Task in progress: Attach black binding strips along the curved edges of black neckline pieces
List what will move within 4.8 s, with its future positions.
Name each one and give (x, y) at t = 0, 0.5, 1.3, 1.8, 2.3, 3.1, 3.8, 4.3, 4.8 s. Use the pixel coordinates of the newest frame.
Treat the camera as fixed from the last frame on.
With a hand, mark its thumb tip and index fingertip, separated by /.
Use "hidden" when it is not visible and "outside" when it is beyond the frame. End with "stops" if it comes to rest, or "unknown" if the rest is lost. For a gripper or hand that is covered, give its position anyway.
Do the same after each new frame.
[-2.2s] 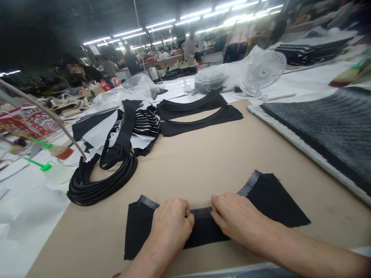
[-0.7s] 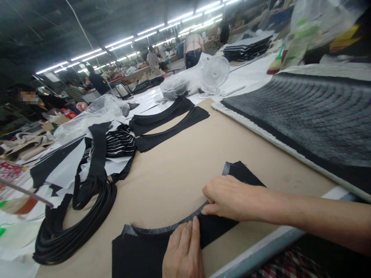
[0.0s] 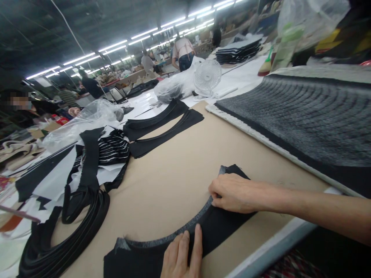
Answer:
gray-black binding strip: (187, 227) (188, 226) (198, 218) (199, 217) (198, 217) (195, 223) (194, 224) (187, 229) (183, 230)
left hand: (184, 248)/(197, 228) (183, 246)/(197, 227) (210, 221)/(214, 205) (209, 218)/(214, 205) unknown
right hand: (218, 201)/(221, 205) (217, 201)/(221, 199) (229, 177)/(231, 179) (228, 177)/(232, 179) (227, 177)/(228, 173) (228, 175)/(229, 178) unknown

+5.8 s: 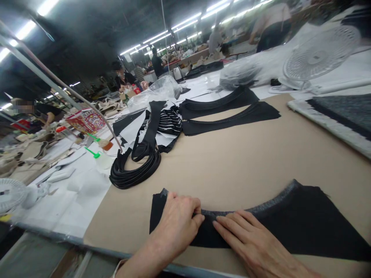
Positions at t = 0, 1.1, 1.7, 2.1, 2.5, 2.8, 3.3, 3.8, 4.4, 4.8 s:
gray-black binding strip: (233, 214) (235, 214) (233, 213) (233, 214) (231, 214) (230, 214) (229, 214) (222, 214) stops
left hand: (202, 217)/(198, 223) (193, 213)/(192, 220) (193, 211)/(190, 217) (193, 211)/(187, 211) (172, 204)/(173, 205) (172, 203)/(173, 200) (172, 203)/(170, 196) (163, 197)/(165, 194) stops
right hand: (237, 240)/(214, 226) (243, 238)/(218, 229) (243, 237)/(217, 227) (217, 235)/(200, 223) (223, 229)/(200, 224) (222, 231)/(198, 221) (211, 227)/(195, 223) (193, 220)/(179, 213) (191, 224)/(178, 219) (193, 226)/(177, 219)

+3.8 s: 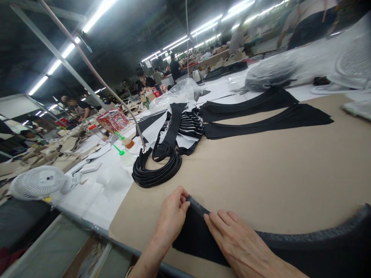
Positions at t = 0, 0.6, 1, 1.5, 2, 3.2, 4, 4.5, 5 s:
black curved neckline fabric piece: (281, 255) (281, 255) (281, 255) (281, 255) (281, 255) (270, 252) (272, 251) stops
gray-black binding strip: (264, 236) (260, 236) (260, 236) (259, 234) (262, 238) (257, 237) (256, 238) (252, 237) (250, 236)
left hand: (188, 203)/(189, 200) (186, 202)/(188, 199) (185, 202)/(187, 198) (182, 208)/(191, 206) (182, 212)/(192, 210) (190, 208)/(198, 212) (183, 211)/(197, 210) (178, 218)/(191, 209) (179, 218)/(191, 206)
right hand: (226, 235)/(209, 225) (221, 239)/(205, 230) (224, 242)/(205, 230) (221, 234)/(207, 223) (219, 231)/(207, 225) (210, 218)/(204, 221) (214, 224)/(200, 218) (206, 217)/(193, 215) (206, 213)/(190, 211)

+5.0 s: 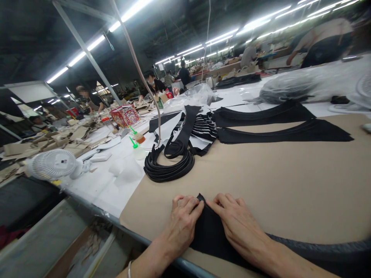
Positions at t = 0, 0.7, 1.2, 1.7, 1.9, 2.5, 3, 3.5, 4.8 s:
gray-black binding strip: (271, 239) (273, 240) (274, 239) (276, 241) (275, 241) (274, 243) (274, 243) (275, 242) (281, 241)
left hand: (195, 214)/(207, 204) (193, 214)/(206, 204) (195, 206)/(196, 194) (201, 205)/(202, 205) (200, 206)/(201, 207) (201, 206)/(202, 208) (202, 207)/(203, 210) (203, 208)/(205, 214) (203, 194)/(197, 206)
right hand: (223, 213)/(205, 209) (219, 213)/(207, 206) (216, 214)/(210, 211) (209, 200)/(208, 212) (208, 201)/(207, 212) (208, 201)/(209, 215) (209, 203)/(206, 216) (214, 208)/(207, 217) (214, 202)/(209, 210)

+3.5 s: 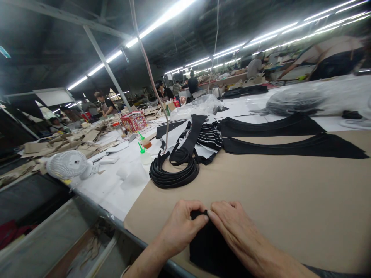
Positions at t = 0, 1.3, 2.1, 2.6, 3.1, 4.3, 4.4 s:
black curved neckline fabric piece: (289, 272) (295, 275) (295, 276) outside (292, 275) outside outside
gray-black binding strip: (280, 259) (286, 258) (285, 259) (286, 260) (281, 251) (276, 252) (275, 252)
left hand: (207, 218)/(209, 224) (207, 203)/(201, 215) (213, 206)/(205, 216) (213, 206)/(205, 215) (198, 201)/(193, 201) (221, 232)/(235, 239) (223, 232)/(237, 240)
right hand: (218, 219)/(210, 228) (218, 212)/(213, 220) (214, 212)/(215, 229) (212, 212)/(218, 228) (240, 231)/(233, 226) (247, 246)/(241, 244) (247, 246)/(241, 246)

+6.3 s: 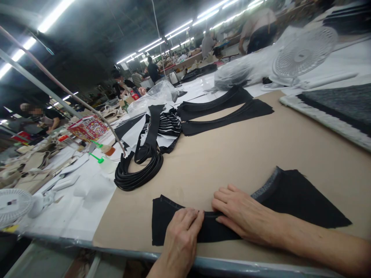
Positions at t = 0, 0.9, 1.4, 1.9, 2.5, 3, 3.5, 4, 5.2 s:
black curved neckline fabric piece: (224, 228) (234, 229) (237, 229) (237, 229) (237, 230) (240, 233) (239, 236) (242, 238) (240, 240)
gray-black binding strip: (216, 214) (224, 212) (225, 214) (227, 216) (226, 216) (228, 218) (227, 222) (229, 224) (229, 224)
left hand: (196, 224)/(206, 212) (210, 221)/(223, 215) (215, 221)/(229, 213) (211, 240)/(224, 217) (216, 244)/(224, 221) (220, 245)/(222, 224) (206, 241)/(208, 224) (184, 233)/(183, 212) (219, 229)/(227, 217)
right hand: (221, 218)/(221, 218) (235, 219)/(230, 214) (237, 214)/(237, 222) (242, 216)/(241, 223) (245, 220)/(241, 224) (247, 225)/(232, 225) (252, 227)/(235, 231) (253, 230)/(232, 233) (244, 227)/(241, 226)

